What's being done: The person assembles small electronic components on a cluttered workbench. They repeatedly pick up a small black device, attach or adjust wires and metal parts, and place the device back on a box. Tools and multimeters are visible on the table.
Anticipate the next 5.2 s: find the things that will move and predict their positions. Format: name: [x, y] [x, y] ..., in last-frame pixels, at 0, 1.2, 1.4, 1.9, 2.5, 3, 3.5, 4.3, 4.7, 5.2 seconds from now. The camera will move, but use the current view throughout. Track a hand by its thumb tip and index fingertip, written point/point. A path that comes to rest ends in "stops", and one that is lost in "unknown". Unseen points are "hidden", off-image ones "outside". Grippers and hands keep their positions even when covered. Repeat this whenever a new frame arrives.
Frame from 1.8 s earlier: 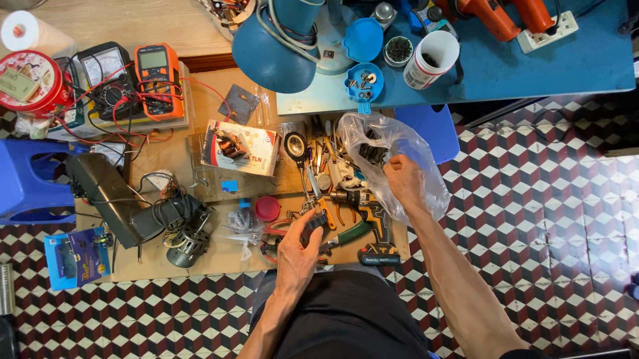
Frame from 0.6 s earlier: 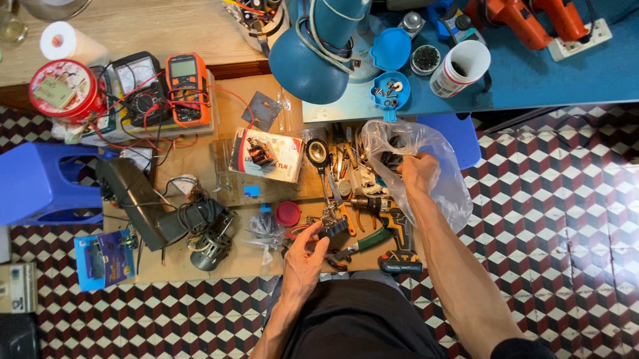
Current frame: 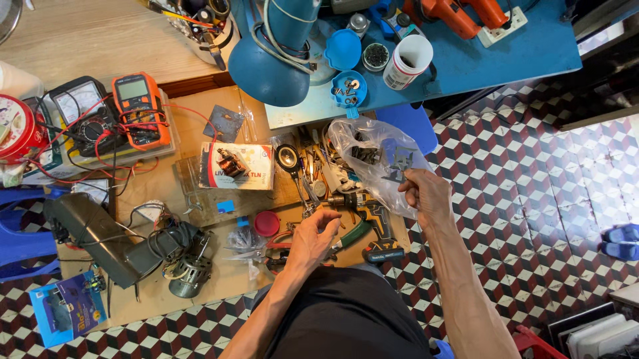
thin metal lamination plate: hidden hidden hidden hidden [296, 127] [303, 175] [296, 184] [300, 180] [299, 184] [280, 176]
left hand: [337, 221]/[337, 217] [301, 224]/[302, 218] [299, 224]/[300, 218] [298, 228]/[299, 222] [282, 204]/[280, 192] [295, 190]/[297, 181] [294, 187]/[293, 179] [301, 187]/[295, 180] [291, 193]/[284, 186] [267, 196]/[255, 185]
right hand: [409, 173]/[404, 177] [305, 86]/[308, 85] [310, 72]/[310, 84] [309, 70]/[309, 77] [314, 130]/[312, 130] [317, 170]/[314, 161] [301, 172]/[298, 171] [309, 173]/[305, 171] [311, 173]/[306, 173] [289, 165]/[287, 165]

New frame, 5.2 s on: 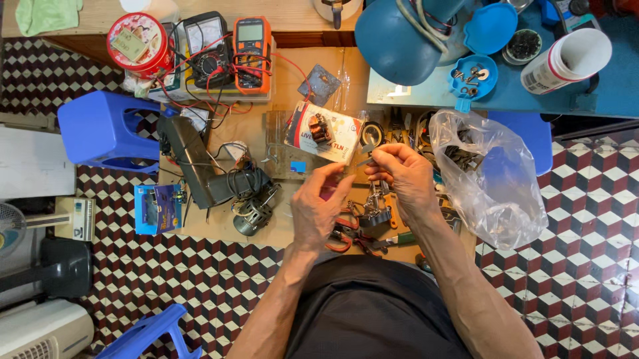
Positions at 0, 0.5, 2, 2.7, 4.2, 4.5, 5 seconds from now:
small black transformer with copper coil: [319, 131] [324, 126] [336, 127] [320, 133] stops
thin metal lamination plate: [366, 162] [372, 114] [404, 130] [359, 118] [327, 130] [326, 132] hidden
left hand: [350, 180]/[340, 166] [320, 151]/[296, 116] [341, 147]/[326, 117] [325, 154]/[314, 119] [317, 155]/[308, 122] stops
right hand: [380, 153]/[377, 151] [380, 119]/[379, 118] [421, 127]/[425, 128] [366, 124]/[366, 115] [335, 130]/[330, 120] [338, 139]/[333, 130] [339, 150]/[332, 129]

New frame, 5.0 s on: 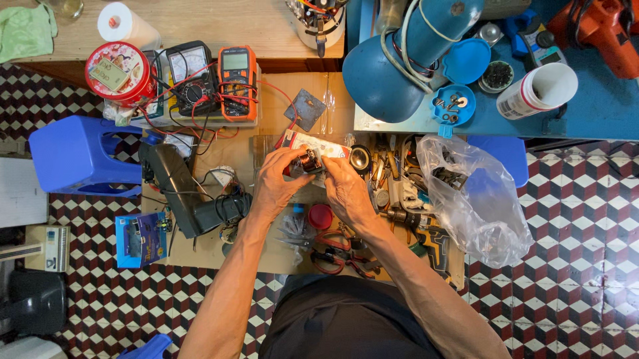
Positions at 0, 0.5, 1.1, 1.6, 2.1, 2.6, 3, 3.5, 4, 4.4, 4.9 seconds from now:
thin F-shaped metal laminations: hidden hidden hidden [369, 200] [374, 200] [372, 201] [382, 191] [396, 179] [365, 201] [363, 201] [362, 192]
left hand: [311, 178]/[303, 149] [306, 205]/[269, 168] [325, 231]/[295, 193] [360, 213]/[356, 190] [365, 204]/[372, 204] [367, 206]/[374, 206] [397, 105]/[403, 114] [387, 184]/[387, 173] [345, 206]/[352, 199] [343, 192]/[350, 186] [351, 187]/[359, 176]
right hand: [330, 175]/[322, 156] [385, 132]/[389, 112] [410, 128]/[413, 126] [406, 151]/[402, 152] [392, 95]/[408, 86] [406, 101]/[412, 97] [447, 157]/[449, 157] [403, 189]/[400, 183] [388, 204]/[382, 197] [398, 209]/[395, 194] [364, 215]/[369, 202]

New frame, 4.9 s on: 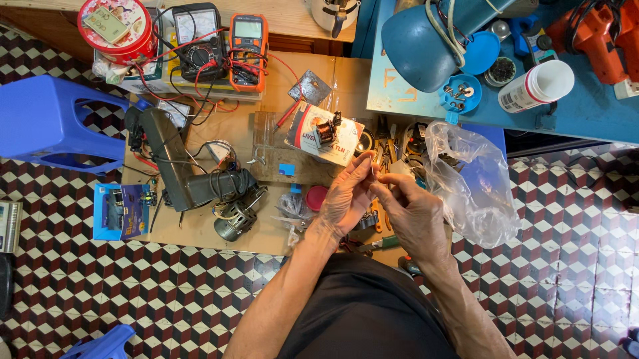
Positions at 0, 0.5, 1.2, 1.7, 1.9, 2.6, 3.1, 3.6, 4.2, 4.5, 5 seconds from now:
thin F-shaped metal laminations: [373, 170] [389, 156] [377, 163] [375, 165] [373, 171] [360, 164] [372, 168] [381, 166] [373, 166] [370, 172] [373, 180]
left hand: [362, 165]/[369, 155] [384, 166]/[388, 149] [363, 167]/[365, 161] [365, 176]/[369, 168] [364, 176]/[369, 169] [345, 161]/[359, 147] [360, 171]/[371, 155] [374, 176]/[379, 165] [364, 173]/[373, 158] [356, 173]/[371, 157] [361, 174]/[379, 168]
right hand: [377, 189]/[381, 178] [392, 176]/[392, 177] [431, 112]/[427, 107] [437, 92]/[442, 85] [399, 112]/[407, 92] [412, 148]/[410, 135] [410, 166]/[406, 158] [388, 176]/[388, 169] [378, 184]/[377, 176] [377, 192]/[381, 169] [377, 197]/[383, 174]

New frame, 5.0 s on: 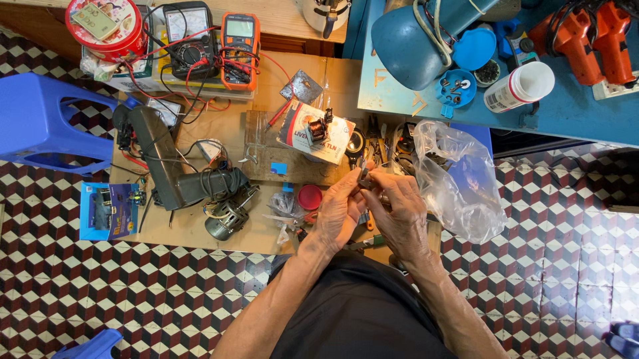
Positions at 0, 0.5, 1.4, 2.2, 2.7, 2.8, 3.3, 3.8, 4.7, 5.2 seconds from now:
thin F-shaped metal laminations: [363, 177] [379, 179] [369, 166] [373, 165] [331, 184] [321, 184] [302, 178] [304, 161] [313, 162] [317, 143]
left hand: [352, 172]/[369, 166] [356, 170]/[365, 170] [363, 174]/[366, 162] [369, 174]/[374, 164] [324, 188]/[327, 182] [314, 187]/[316, 183] [299, 183]/[306, 183] [294, 155]/[300, 153] [297, 172]/[308, 178] [303, 153]/[310, 159]
right hand: [368, 194]/[373, 171] [400, 179]/[389, 170] [367, 186]/[374, 166] [374, 190]/[375, 169] [331, 196]/[332, 174] [321, 196]/[322, 175] [300, 192]/[296, 168] [334, 171]/[336, 172] [324, 161]/[323, 162] [319, 150]/[319, 154]

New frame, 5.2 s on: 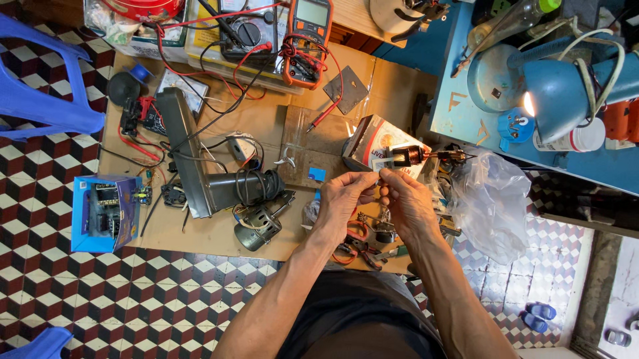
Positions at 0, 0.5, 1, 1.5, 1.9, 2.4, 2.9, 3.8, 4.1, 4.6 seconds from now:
thin metal lamination strip: hidden hidden hidden hidden hidden hidden hidden [478, 187] [466, 181] [460, 192]
left hand: [373, 174]/[373, 178] [380, 166]/[378, 168] [386, 163]/[384, 166] [385, 162]/[383, 166] [380, 165]/[374, 166] [383, 173]/[381, 141] [381, 205]/[356, 169] [484, 197]/[467, 164] [477, 198]/[461, 170] [461, 200]/[448, 182]
right hand: [385, 171]/[382, 174] [421, 185]/[426, 168] [414, 182]/[415, 156] [411, 180]/[405, 168] [407, 181]/[400, 167] [397, 180]/[393, 156] [459, 135]/[443, 143] [473, 194]/[469, 206] [466, 198]/[461, 206] [485, 203]/[476, 192]

